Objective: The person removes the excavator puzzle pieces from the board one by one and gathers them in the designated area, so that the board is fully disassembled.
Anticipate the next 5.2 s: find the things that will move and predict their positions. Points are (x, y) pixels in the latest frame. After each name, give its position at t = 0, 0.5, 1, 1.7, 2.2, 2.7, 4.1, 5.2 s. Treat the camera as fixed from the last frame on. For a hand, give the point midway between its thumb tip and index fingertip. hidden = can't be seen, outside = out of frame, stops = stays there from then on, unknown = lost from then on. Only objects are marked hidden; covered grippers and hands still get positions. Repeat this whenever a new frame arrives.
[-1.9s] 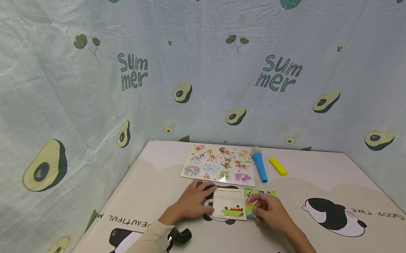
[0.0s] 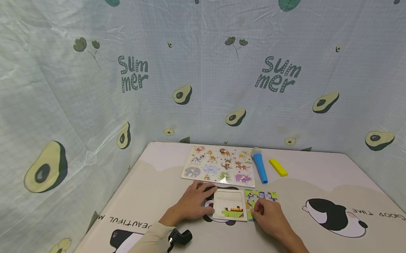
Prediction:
green jigsaw piece with excavator track: (230, 213) (230, 213) (228, 213) (227, 214) (238, 213) (254, 213) (263, 215) (263, 216)
right hand: (251, 212) (243, 211) (227, 214) (227, 213) (237, 209) (256, 207) (266, 215) (266, 216)

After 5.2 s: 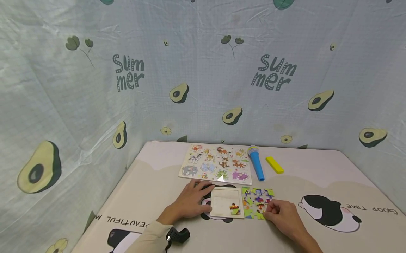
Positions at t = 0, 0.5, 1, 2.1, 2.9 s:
green and orange jigsaw corner piece: (235, 209) (235, 209) (235, 208) (269, 211) (273, 213)
right hand: (263, 213) (244, 206) (231, 210) (267, 205) (271, 207)

